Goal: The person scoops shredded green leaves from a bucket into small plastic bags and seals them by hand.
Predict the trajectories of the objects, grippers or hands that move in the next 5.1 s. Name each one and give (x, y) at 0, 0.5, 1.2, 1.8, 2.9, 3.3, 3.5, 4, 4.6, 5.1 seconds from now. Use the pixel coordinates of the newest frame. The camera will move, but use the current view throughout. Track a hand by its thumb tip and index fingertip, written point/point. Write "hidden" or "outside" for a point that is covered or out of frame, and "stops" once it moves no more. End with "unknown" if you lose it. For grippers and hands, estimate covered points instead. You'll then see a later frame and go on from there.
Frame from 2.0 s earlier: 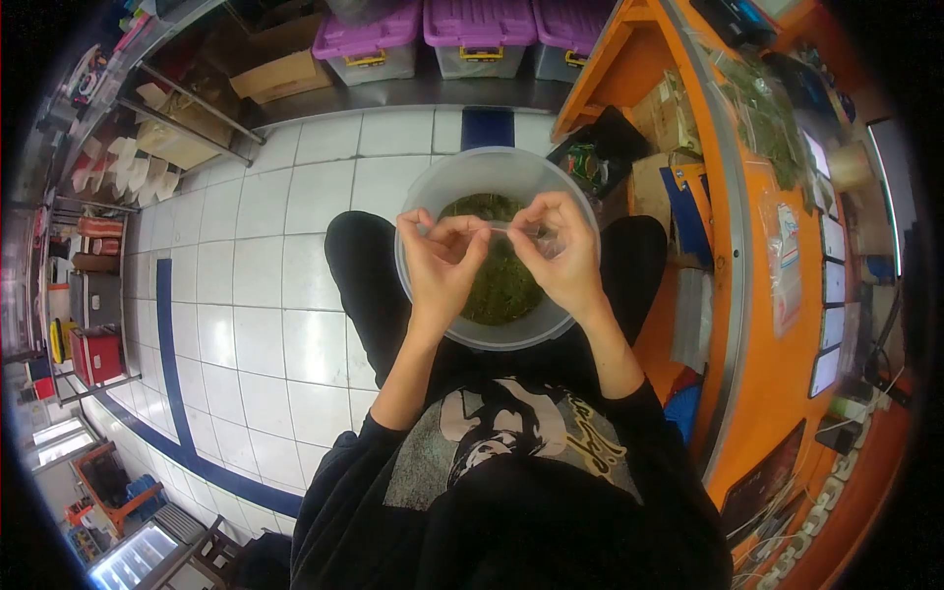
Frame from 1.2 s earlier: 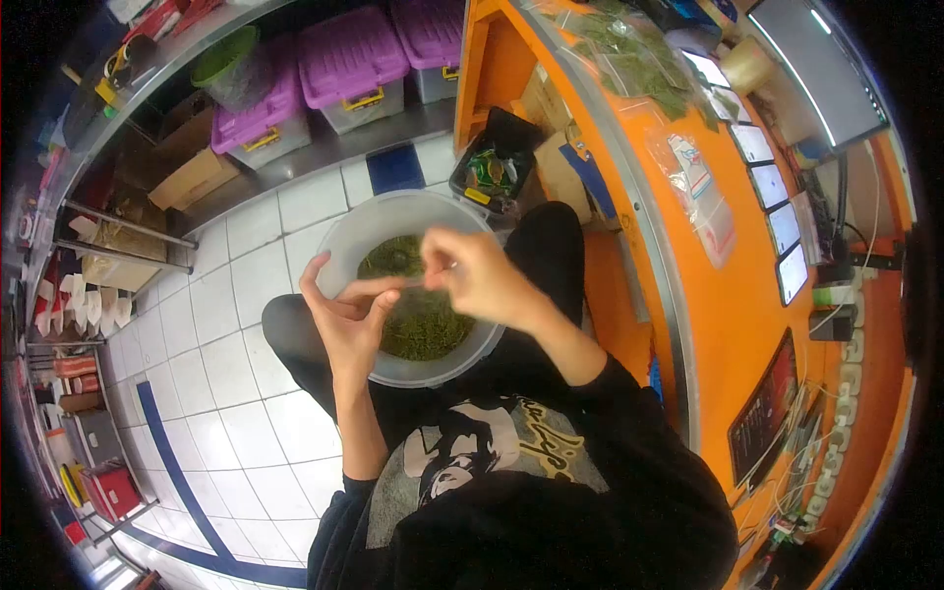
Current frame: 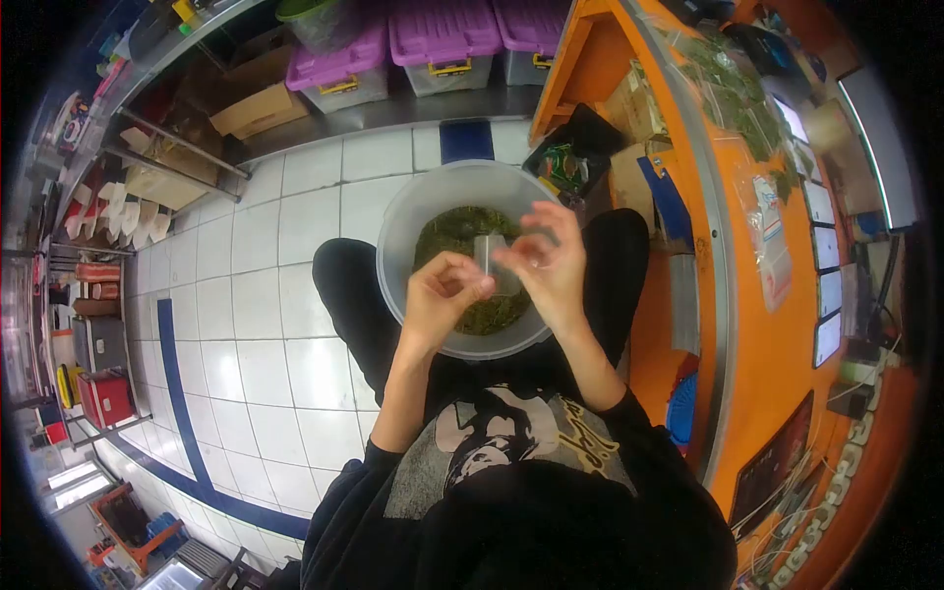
small clear zip bag: (491, 260) (449, 240) (470, 237) (462, 237) (367, 268) (409, 276) (422, 269) (435, 248) (462, 256) (474, 251)
dark spoon: hidden hidden hidden hidden (468, 253) (497, 201) (504, 194) (477, 186) (497, 218) (497, 218)
left hand: (485, 279)/(477, 265) (468, 267)/(466, 260) (461, 253)/(453, 248) (466, 249)/(464, 204) (362, 267)/(358, 258) (419, 266)/(398, 261) (447, 269)/(414, 245) (466, 254)/(416, 223) (466, 258)/(418, 231) (447, 243)/(407, 236)
right hand: (503, 252)/(535, 208) (474, 261)/(477, 252) (489, 240)/(492, 234) (472, 228)/(473, 217) (480, 242)/(459, 248) (521, 189)/(490, 190) (533, 184)/(500, 181) (500, 193)/(491, 184) (490, 259)/(488, 249) (494, 245)/(504, 218)

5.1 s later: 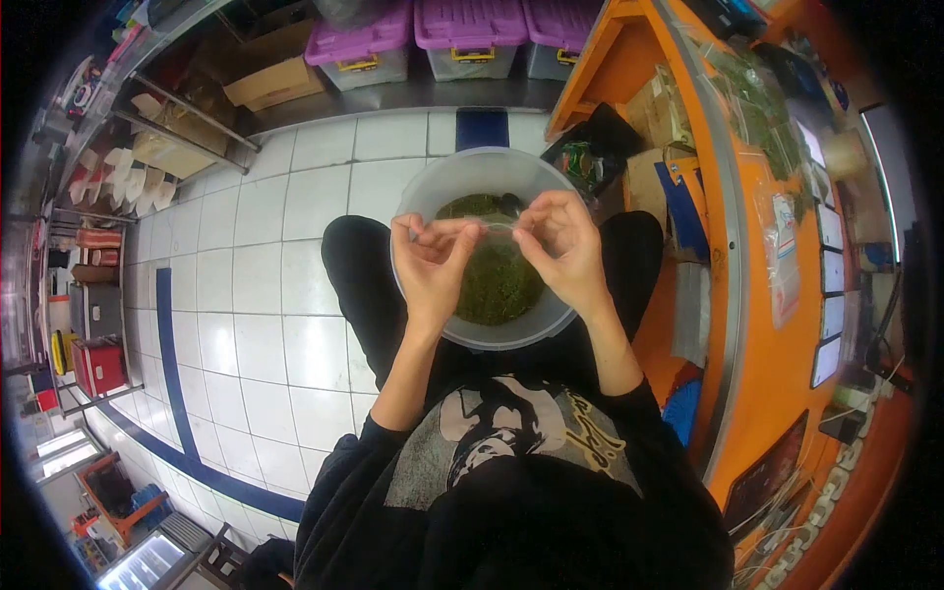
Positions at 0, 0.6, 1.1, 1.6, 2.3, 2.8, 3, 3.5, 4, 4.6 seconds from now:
small clear zip bag: (499, 239) (502, 246) (519, 270) hidden hidden hidden hidden hidden hidden hidden
printed packet of zip bags: (782, 255) (782, 255) (782, 255) (790, 246) (773, 389) (772, 400) (773, 403) (773, 395) (784, 391) (785, 391)
left hand: (472, 228)/(430, 217) (488, 237)/(443, 216) (497, 244)/(472, 204) (502, 207)/(505, 159) (547, 257)/(556, 224) (569, 271)/(577, 240) (573, 274)/(584, 247) (718, 467)/(753, 454) (730, 461)/(761, 429) (739, 453)/(768, 428)
right hand: (520, 234)/(532, 207) (512, 236)/(529, 220) (539, 251)/(560, 237) (794, 246)/(824, 242) (761, 407)/(818, 396) (756, 446)/(805, 435) (757, 447)/(803, 435) (761, 444)/(770, 438) (764, 446)/(777, 432) (768, 444)/(777, 431)

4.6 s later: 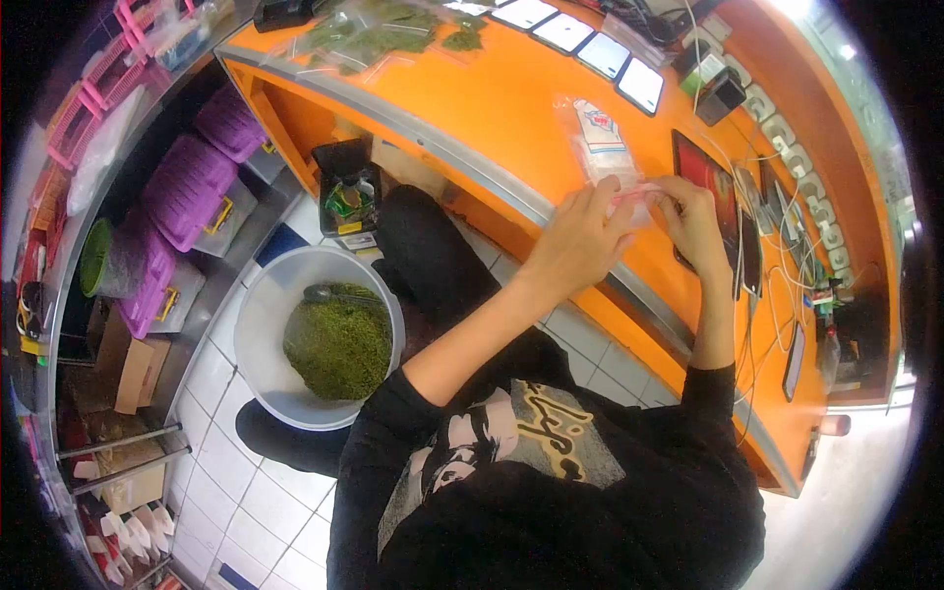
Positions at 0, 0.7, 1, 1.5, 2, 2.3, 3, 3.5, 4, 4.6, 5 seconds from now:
printed packet of zip bags: (605, 153) (632, 166) (649, 170) (633, 168) (626, 159) stops
stack of empty zip bags: (642, 198) (723, 190) (577, 294) (440, 269) (437, 266) (416, 283) (493, 316) (487, 306) (481, 295) (501, 284) (766, 290)
small clear zip bag: hidden hidden hidden hidden hidden hidden hidden hidden hidden (468, 306) (488, 289)
left hand: (631, 242)/(625, 196) (624, 214)/(618, 183) (563, 262)/(569, 228) (436, 260)/(419, 238) (427, 257)/(418, 236) (412, 283)/(405, 262) (479, 321)/(470, 304) (475, 319)/(463, 306) (479, 309)/(471, 295) (461, 317)/(457, 314) (457, 299)/(448, 290)
right hand: (654, 200)/(648, 182) (739, 202)/(743, 177) (598, 300)/(583, 265) (639, 233)/(659, 203) (635, 219)/(650, 178) (449, 299)/(452, 251) (496, 327)/(500, 305) (494, 308)/(502, 305) (471, 305)/(485, 269) (493, 295)/(485, 266) (765, 289)/(767, 265)

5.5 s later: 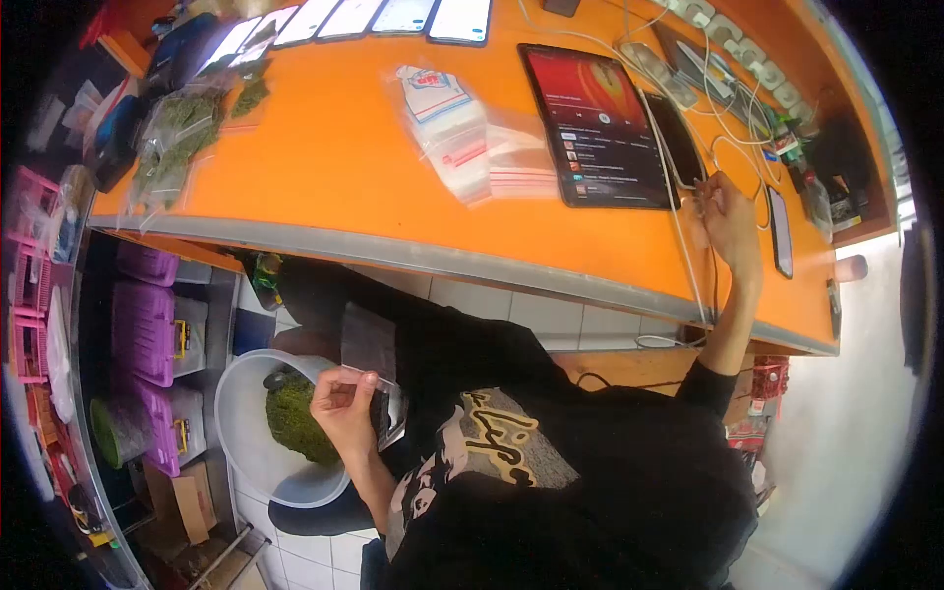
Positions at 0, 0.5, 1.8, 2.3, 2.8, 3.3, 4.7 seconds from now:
dark spoon: (279, 379) (279, 379) (279, 379) (279, 379) (269, 390) hidden (213, 426)
stack of empty zip bags: (708, 206) (647, 243) (324, 368) (330, 431) hidden hidden hidden
small clear zip bag: (369, 345) (367, 402) (298, 366) (319, 451) (284, 540) (282, 555) (265, 499)
left hand: (368, 372)/(356, 379) (361, 375)/(343, 384) (308, 388)/(292, 389) (339, 455)/(279, 436) (277, 532)/(263, 537) (278, 563)/(279, 559) (270, 481)/(239, 499)
right hand: (710, 194)/(709, 189) (649, 222)/(631, 213) (320, 377)/(317, 357) (328, 444)/(309, 440) (273, 383)/(271, 379) (280, 387)/(281, 384) (201, 409)/(201, 419)

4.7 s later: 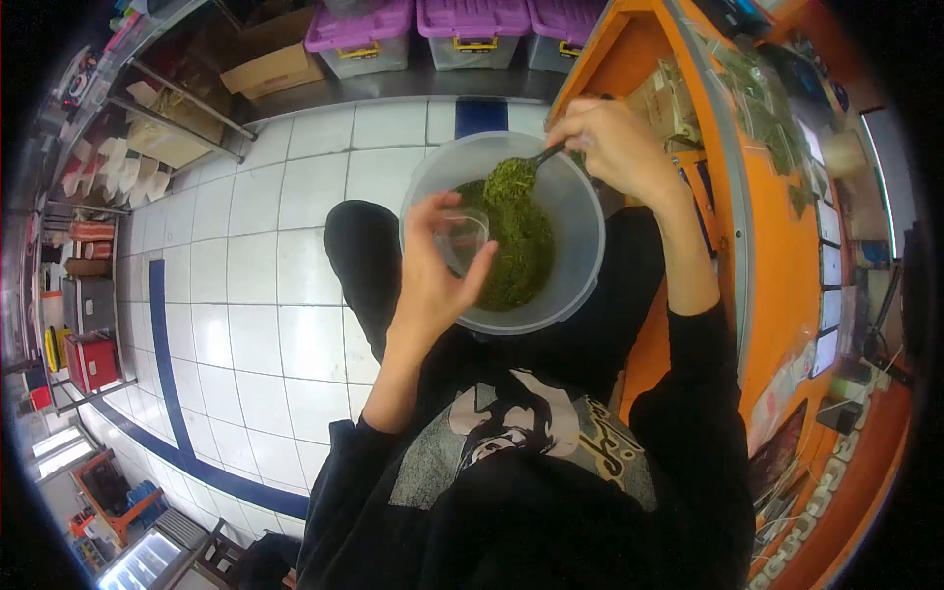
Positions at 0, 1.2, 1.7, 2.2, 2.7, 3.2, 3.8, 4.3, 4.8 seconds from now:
dark spoon: (540, 158) hidden hidden hidden hidden hidden (547, 231) stops
stack of empty zip bags: hidden (535, 236) (567, 232) (565, 245) (567, 250) (564, 259) (702, 251) (563, 255) (565, 276)
small clear zip bag: (462, 242) (494, 239) (509, 234) (508, 238) (516, 246) (523, 252) hidden hidden hidden
small clear zip bag: hidden hidden hidden hidden hidden hidden hidden (534, 259) (501, 238)
left hand: (490, 249)/(451, 199) (492, 243)/(465, 203) (484, 232)/(464, 209) (479, 226)/(443, 216) (500, 234)/(458, 204) (522, 245)/(487, 208) (535, 260)/(482, 172) (539, 271)/(533, 255) (484, 236)/(472, 219)
right hand: (572, 149)/(554, 144) (506, 241)/(509, 220) (533, 223)/(534, 225) (534, 232)/(535, 229) (534, 241)/(537, 236) (542, 248)/(550, 243) (750, 221)/(719, 189) (537, 254)/(545, 217) (536, 250)/(531, 247)

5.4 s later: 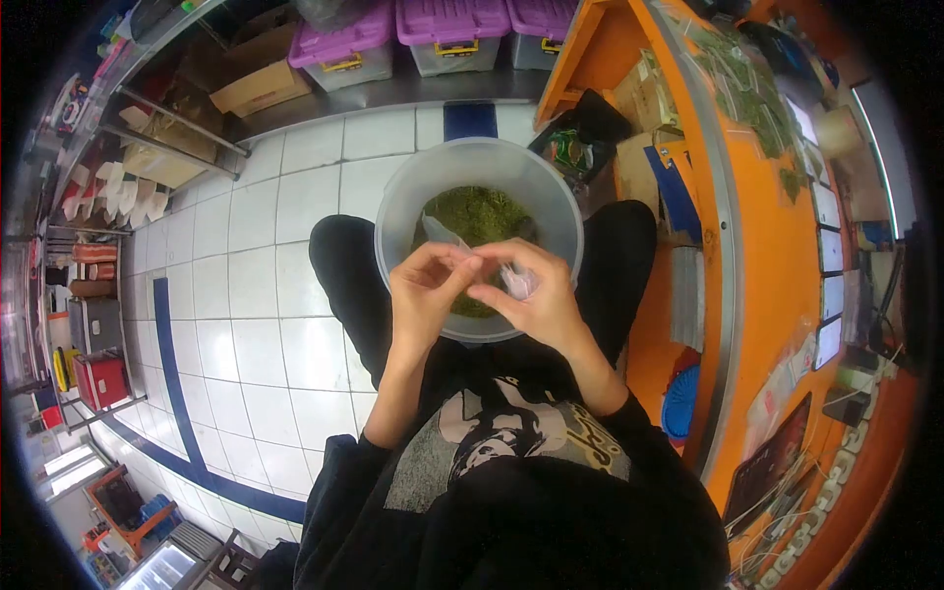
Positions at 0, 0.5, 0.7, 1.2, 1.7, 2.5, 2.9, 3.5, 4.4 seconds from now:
dark spoon: (525, 235) (525, 235) (525, 235) (525, 235) (504, 218) (471, 190) (510, 170) (500, 180) hidden
stack of empty zip bags: (516, 280) (523, 270) (513, 258) (497, 226) (499, 218) (502, 208) (546, 186) (552, 211) (526, 221)
small clear zip bag: (447, 239) (463, 252) (470, 239) (471, 235) (352, 224) (327, 251) (392, 249) (431, 225) (466, 231)
left hand: (475, 263)/(471, 255) (486, 266)/(481, 265) (477, 252)/(469, 248) (479, 255)/(477, 198) (349, 229)/(343, 218) (337, 249)/(318, 238) (418, 245)/(385, 223) (459, 223)/(409, 191) (442, 221)/(394, 221)
right hand: (478, 284)/(485, 254) (501, 259)/(504, 251) (500, 243)/(503, 236) (481, 238)/(476, 219) (501, 268)/(491, 268) (465, 180)/(468, 179) (523, 146)/(523, 149) (516, 200)/(501, 169) (492, 219)/(502, 199)

